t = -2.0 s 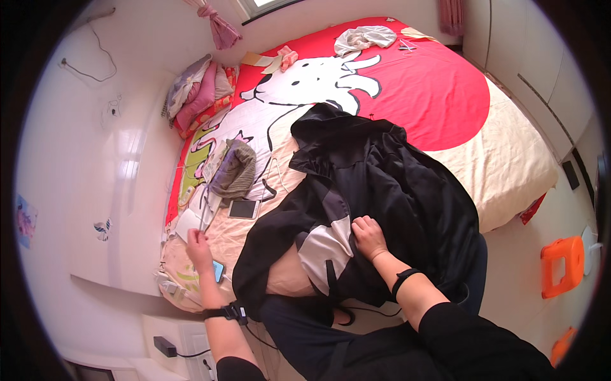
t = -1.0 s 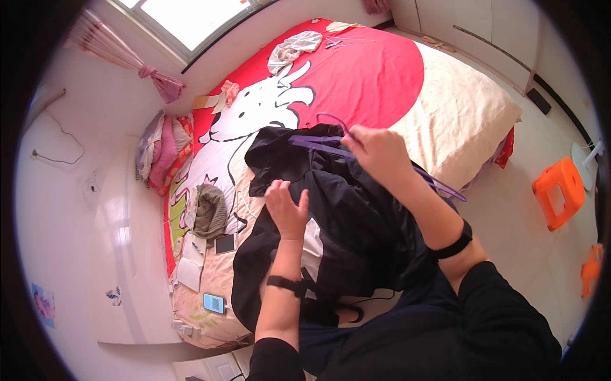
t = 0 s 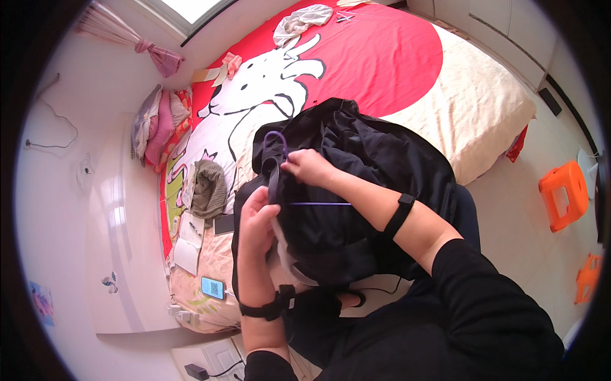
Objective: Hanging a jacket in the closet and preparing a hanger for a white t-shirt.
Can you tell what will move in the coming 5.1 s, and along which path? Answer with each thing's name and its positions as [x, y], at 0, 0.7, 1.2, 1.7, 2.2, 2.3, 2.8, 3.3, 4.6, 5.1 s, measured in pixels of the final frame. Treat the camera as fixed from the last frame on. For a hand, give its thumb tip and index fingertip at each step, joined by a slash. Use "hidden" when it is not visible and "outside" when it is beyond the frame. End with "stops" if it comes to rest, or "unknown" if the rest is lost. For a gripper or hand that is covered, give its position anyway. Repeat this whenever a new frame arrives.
purple clothes hanger: [298, 183] [291, 175] [282, 144] stops
black, gray and white hooded jacket: [339, 205] [319, 203] [332, 190] [329, 188] [324, 192] [329, 198] [322, 212] [326, 216] [316, 196] [317, 202]
left hand: [276, 207]/[279, 191] [240, 259]/[235, 257] [325, 170]/[326, 163] [334, 152]/[334, 148] [286, 183]/[298, 176] [291, 187]/[304, 179] [303, 208]/[296, 195] [300, 216]/[289, 204] [258, 169]/[253, 162] [270, 190]/[255, 180]
right hand: [281, 163]/[291, 165] [265, 164]/[268, 162] [361, 114]/[370, 107] [328, 129]/[317, 124] [358, 130]/[352, 130] [386, 162]/[394, 165] [383, 148]/[382, 152] [400, 135]/[398, 124] [300, 136]/[295, 123] [313, 156]/[309, 134]

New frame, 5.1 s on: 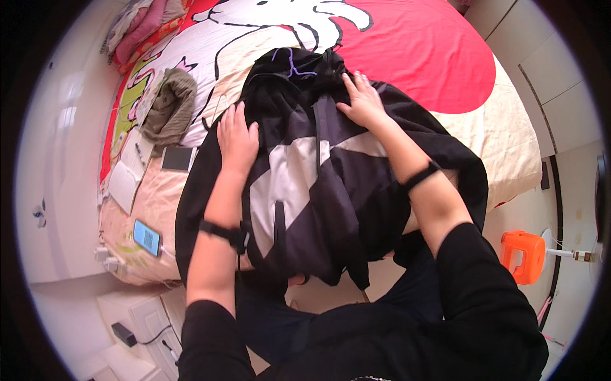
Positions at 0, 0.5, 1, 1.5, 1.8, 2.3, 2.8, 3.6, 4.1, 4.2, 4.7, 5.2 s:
black, gray and white hooded jacket: [320, 167] [325, 204] [338, 238] [335, 223] [342, 263] [352, 319] [350, 315] [351, 319] [353, 335] [357, 345] [353, 321] [350, 324]
left hand: [256, 126]/[240, 104] [264, 248]/[252, 229] [323, 311]/[320, 311] [330, 291]/[319, 287] [325, 317]/[330, 311] [335, 355]/[345, 347] [344, 353]/[350, 348] [359, 355]/[355, 352] [337, 361]/[331, 353] [337, 361]/[328, 354] [343, 353]/[341, 359] [342, 359]/[342, 354]
right hand: [336, 102]/[343, 73] [362, 212]/[364, 185] [369, 292]/[383, 280] [366, 315]/[374, 297] [373, 323]/[370, 313] [386, 340]/[373, 337] [382, 342]/[375, 340] [359, 367]/[355, 365] [394, 364]/[385, 368] [418, 368]/[401, 375] [370, 356]/[364, 355] [364, 357]/[356, 354]

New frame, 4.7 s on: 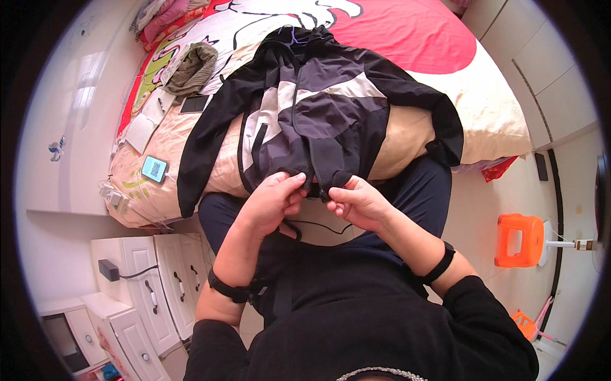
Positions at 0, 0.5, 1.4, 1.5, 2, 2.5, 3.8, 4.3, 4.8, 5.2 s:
black, gray and white hooded jacket: [307, 112] [305, 114] [304, 113] [304, 113] [303, 112] [301, 111] [301, 108] [302, 114] [297, 118] [285, 121]
left hand: [303, 170]/[302, 185] [301, 173]/[302, 173] [300, 174]/[303, 178] [302, 175]/[304, 178] [306, 176]/[305, 184] [305, 178]/[302, 187] [306, 176]/[300, 187] [308, 211]/[312, 227] [306, 224]/[309, 235] [304, 227]/[305, 234]
right hand: [332, 185]/[325, 185] [325, 184]/[318, 182] [327, 178]/[314, 175] [327, 177]/[315, 174] [328, 173]/[325, 175] [324, 171]/[319, 173] [322, 180]/[317, 199] [309, 214]/[313, 230] [305, 212]/[309, 223] [300, 218]/[311, 226]

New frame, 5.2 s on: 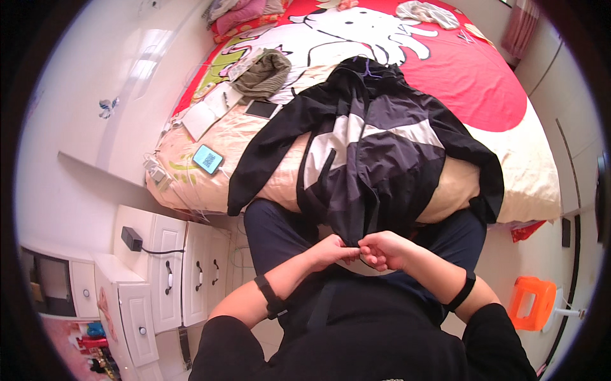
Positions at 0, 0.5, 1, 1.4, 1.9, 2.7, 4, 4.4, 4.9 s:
black, gray and white hooded jacket: [368, 150] [356, 151] [352, 152] [353, 154] [375, 148] [385, 147] [399, 158] [401, 153] [402, 148]
left hand: [361, 248]/[360, 254] [350, 259]/[346, 263] [348, 262]/[339, 267] [358, 261]/[352, 264] [365, 235]/[363, 231] [365, 232]/[358, 230] [300, 185]/[296, 192] [338, 164]/[336, 143] [353, 172]/[350, 148]
right hand: [361, 239]/[370, 248] [355, 225]/[360, 235] [356, 219]/[360, 228] [358, 216]/[361, 226] [364, 212]/[359, 220] [369, 195]/[366, 202] [466, 189]/[473, 201] [435, 171]/[446, 146] [420, 159]/[429, 141]

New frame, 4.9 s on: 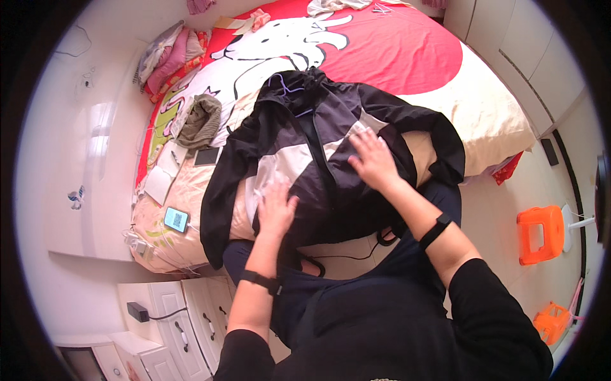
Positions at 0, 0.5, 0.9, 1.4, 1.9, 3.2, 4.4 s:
black, gray and white hooded jacket: [325, 164] [325, 164] [328, 162] [333, 165] [336, 166] [337, 164] [341, 161]
left hand: [294, 197]/[283, 176] [335, 216]/[335, 198] [333, 207]/[334, 203] [335, 208]/[333, 204] [336, 210]/[336, 207] [340, 210]/[332, 209] [342, 205]/[339, 206]

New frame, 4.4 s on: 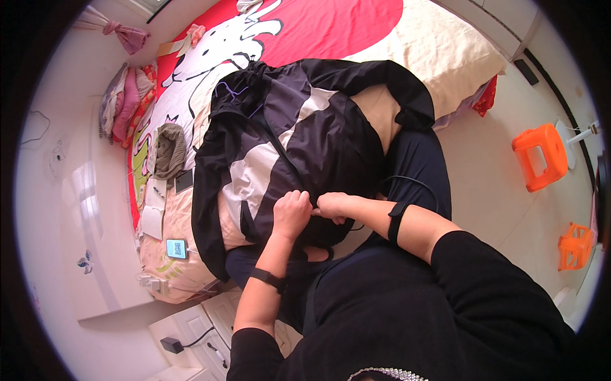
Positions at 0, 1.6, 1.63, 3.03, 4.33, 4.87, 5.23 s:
black, gray and white hooded jacket: [288, 155] [278, 152] [277, 151] [250, 173] [256, 168] [263, 149] [262, 136]
left hand: [307, 196]/[303, 199] [281, 177]/[277, 179] [281, 176]/[277, 177] [246, 175]/[244, 175] [238, 156]/[237, 158] [242, 135]/[240, 138] [239, 108]/[236, 110]
right hand: [313, 212]/[333, 219] [292, 192]/[303, 191] [293, 192]/[303, 191] [261, 195]/[276, 194] [244, 172]/[263, 175] [253, 148]/[264, 148] [259, 136]/[271, 138]

